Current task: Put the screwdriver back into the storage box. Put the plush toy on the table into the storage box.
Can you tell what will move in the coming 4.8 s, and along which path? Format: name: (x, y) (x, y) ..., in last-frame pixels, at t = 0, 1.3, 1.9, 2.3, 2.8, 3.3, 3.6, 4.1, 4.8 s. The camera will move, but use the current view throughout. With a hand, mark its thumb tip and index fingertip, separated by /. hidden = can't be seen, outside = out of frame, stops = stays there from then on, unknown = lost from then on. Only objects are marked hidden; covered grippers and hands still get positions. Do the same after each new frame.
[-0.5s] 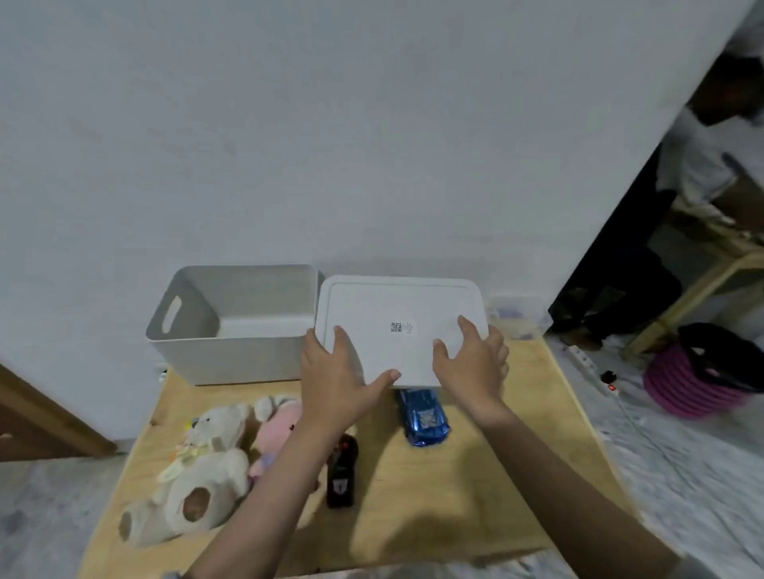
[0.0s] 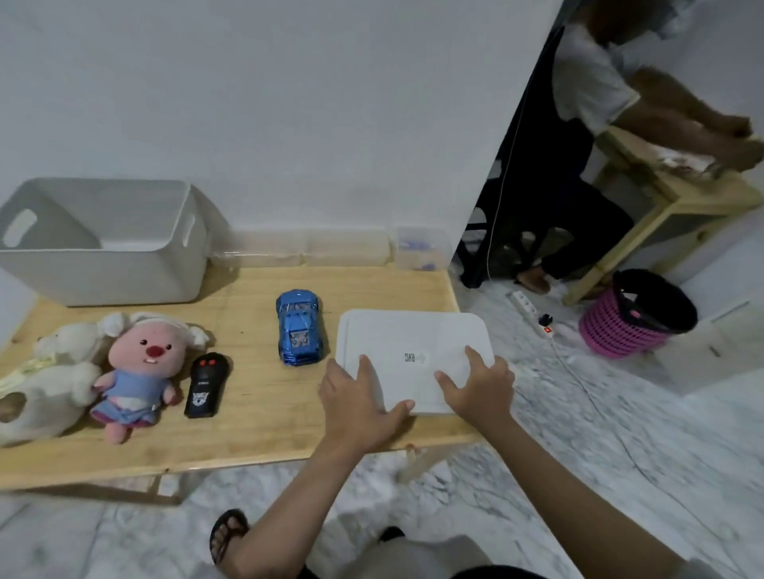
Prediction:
white rectangular box lid: (414, 359) (443, 377) stops
white teddy bear: (50, 384) (50, 384) (42, 379) (26, 364) outside (103, 223) (122, 251) (115, 242) (115, 242)
pink plush toy in blue dress: (142, 374) (139, 368) (151, 370) (141, 349) (107, 190) (155, 230) (168, 253) (165, 237) (165, 237)
black remote control: (207, 384) (207, 384) (207, 384) (207, 384) (207, 384) (207, 384) (207, 384) (207, 384) (191, 372)
small yellow and orange doll: (36, 346) (36, 346) (36, 346) (36, 346) (36, 346) (36, 346) (36, 346) (43, 353) (53, 363)
left hand: (413, 397)/(361, 353) (2, 333)/outside (79, 383)/(76, 327) (55, 364)/(55, 307) (25, 190)/outside (115, 229)/(98, 208) (121, 247)/(117, 227) (25, 261)/(35, 247) (47, 363)/(53, 334)
right hand: (436, 377)/(469, 352) (124, 359)/(151, 317) (120, 363)/(142, 316) (114, 337)/(136, 289) (79, 173)/(106, 132) (140, 208)/(150, 187) (157, 235)/(161, 221) (139, 244)/(146, 244) (165, 386)/(197, 352)

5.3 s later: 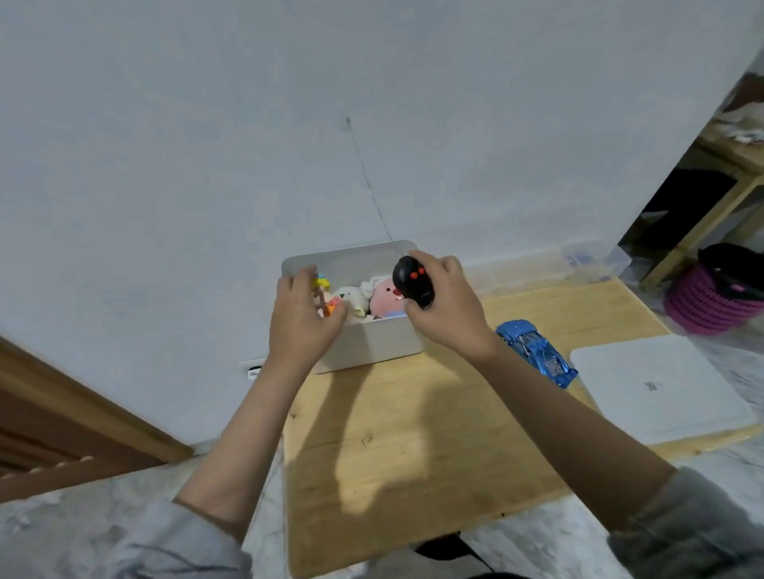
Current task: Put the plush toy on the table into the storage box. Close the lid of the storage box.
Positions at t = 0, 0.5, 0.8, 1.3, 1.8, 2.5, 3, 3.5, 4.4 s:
white rectangular box lid: (655, 387) (655, 387) (655, 387) (655, 387) (655, 387) (624, 388) (604, 389) (581, 332) (358, 286)
black remote control: (414, 284) (389, 310) (386, 320) (391, 314) (400, 312) (400, 312) (400, 312) (400, 312) hidden
small yellow and orange doll: (326, 297) hidden hidden hidden (328, 324) hidden hidden hidden hidden
left hand: (339, 301)/(317, 269) (333, 318)/(329, 311) (324, 316)/(325, 306) (325, 321)/(322, 320) (404, 322)/(387, 310) (686, 441)/(629, 406) (673, 442)/(617, 396) (637, 385)/(589, 342) (351, 321)/(307, 303)
right hand: (411, 300)/(410, 251) (388, 306)/(385, 298) (385, 304)/(381, 306) (396, 309)/(390, 303) (452, 325)/(438, 310) (688, 416)/(691, 384) (709, 444)/(706, 379) (677, 388)/(695, 322) (379, 321)/(406, 272)

